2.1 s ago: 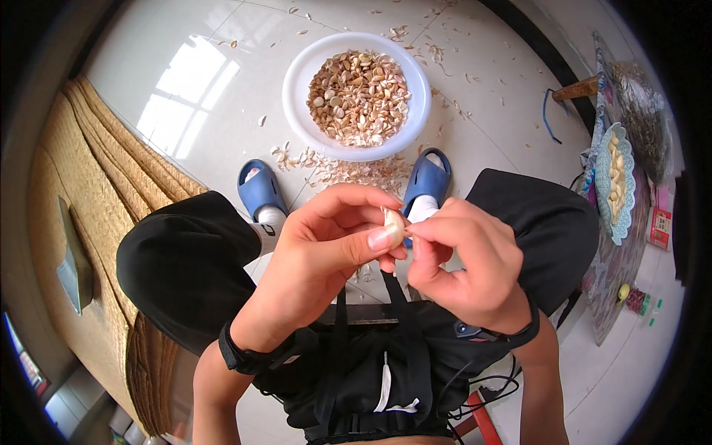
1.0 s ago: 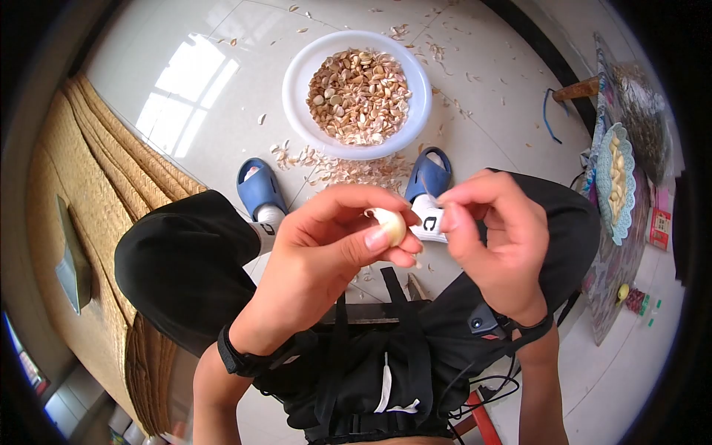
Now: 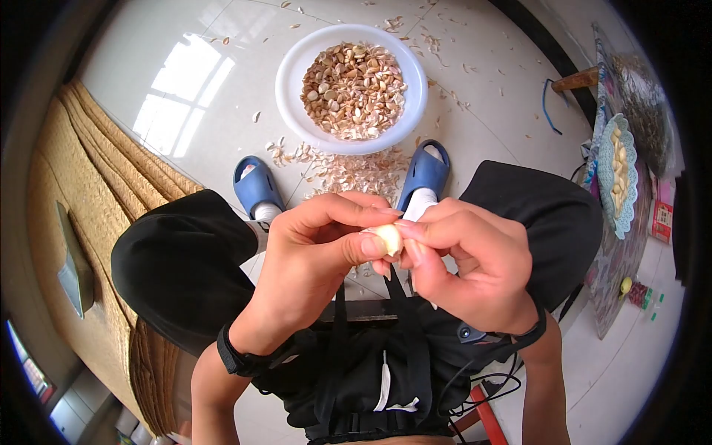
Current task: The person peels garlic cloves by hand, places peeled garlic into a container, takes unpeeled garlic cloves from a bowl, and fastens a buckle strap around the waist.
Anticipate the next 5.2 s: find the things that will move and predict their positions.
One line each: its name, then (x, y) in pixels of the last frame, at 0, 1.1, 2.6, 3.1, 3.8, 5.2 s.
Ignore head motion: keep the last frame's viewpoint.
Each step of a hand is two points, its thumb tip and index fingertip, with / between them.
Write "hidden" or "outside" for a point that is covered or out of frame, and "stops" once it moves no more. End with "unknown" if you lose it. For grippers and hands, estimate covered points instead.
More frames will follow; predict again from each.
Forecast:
garlic clove: (387, 239) (395, 249) (367, 362) (382, 362) (387, 363) (396, 370)
left hand: (377, 247)/(384, 217) (371, 249)/(396, 227) (356, 382)/(361, 350) (366, 391)/(374, 363) (369, 388)/(382, 363) (376, 394)/(391, 371)
right hand: (408, 241)/(415, 236) (410, 244)/(425, 235) (373, 360)/(366, 390) (387, 351)/(383, 383) (386, 357)/(388, 392) (394, 352)/(395, 391)

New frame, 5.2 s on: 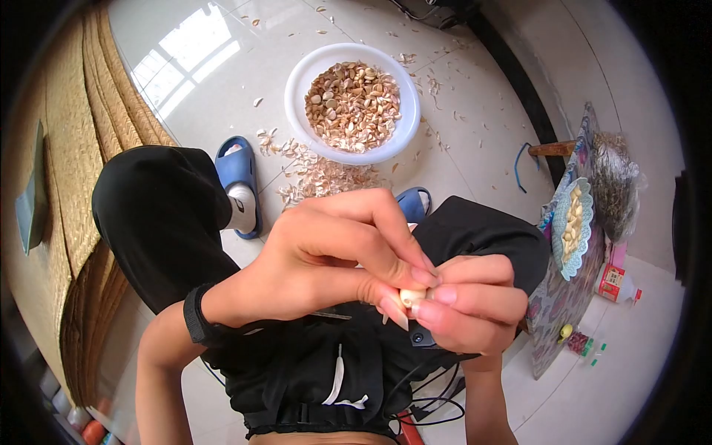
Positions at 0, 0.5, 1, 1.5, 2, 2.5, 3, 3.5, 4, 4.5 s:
garlic clove: (412, 297) (414, 293) (416, 292) (418, 291) (419, 292) (421, 284) (418, 274) (413, 275) (407, 252) (402, 230)
left hand: (399, 313)/(415, 289) (400, 310)/(420, 274) (404, 301)/(423, 278) (405, 296)/(426, 277) (407, 291)/(428, 278) (408, 286)/(429, 270) (408, 275)/(426, 260) (399, 276)/(419, 260) (386, 234)/(415, 229) (378, 201)/(397, 215)
right hand: (394, 300)/(415, 310) (394, 301)/(414, 312) (396, 300)/(422, 303) (399, 293)/(432, 297) (398, 294)/(428, 304) (389, 295)/(433, 291) (393, 294)/(433, 283) (393, 292)/(427, 284) (392, 301)/(431, 291) (406, 274)/(441, 252)

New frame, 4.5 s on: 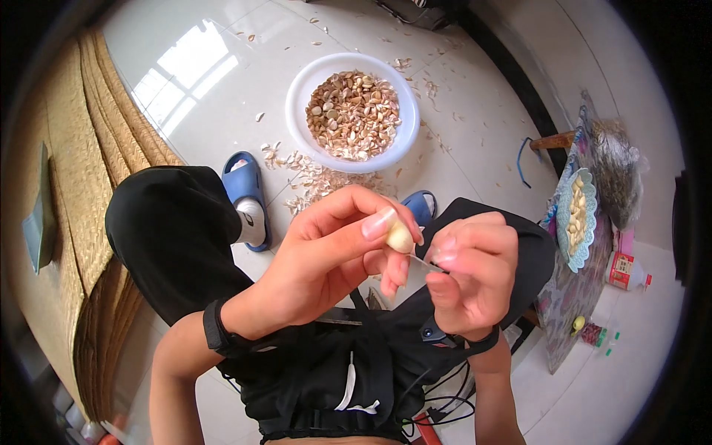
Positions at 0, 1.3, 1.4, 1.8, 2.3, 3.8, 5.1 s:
garlic clove: (399, 236) (398, 226) (401, 229) (411, 242) (403, 242) (406, 226) (421, 200)
left hand: (375, 211)/(395, 223) (385, 220)/(379, 226) (386, 226)/(389, 227) (400, 247)/(414, 232) (380, 242)/(400, 231) (372, 234)/(402, 205) (411, 210)/(420, 184)
right hand: (408, 277)/(439, 255) (380, 242)/(408, 226) (392, 234)/(416, 220) (411, 238)/(429, 241) (400, 239)/(412, 240) (412, 218)/(427, 229) (442, 197)/(446, 205)

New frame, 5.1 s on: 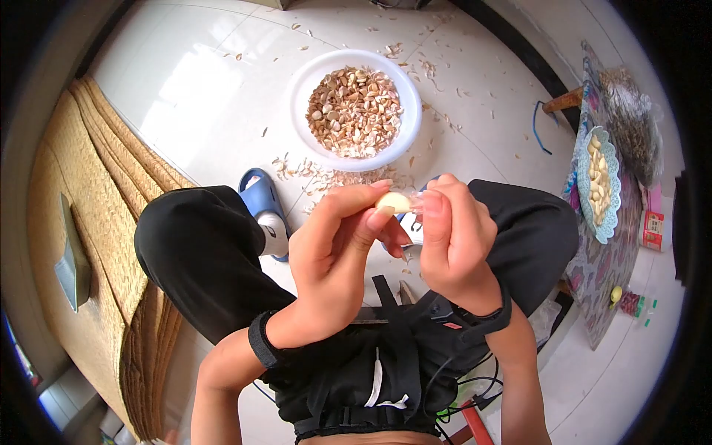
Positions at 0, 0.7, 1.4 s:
garlic clove: (393, 204) (365, 225) (372, 243)
left hand: (382, 217)/(388, 187) (343, 221)/(358, 189) (356, 232)/(375, 223)
right hand: (417, 196)/(425, 203) (410, 242)/(416, 224) (393, 237)/(383, 223)

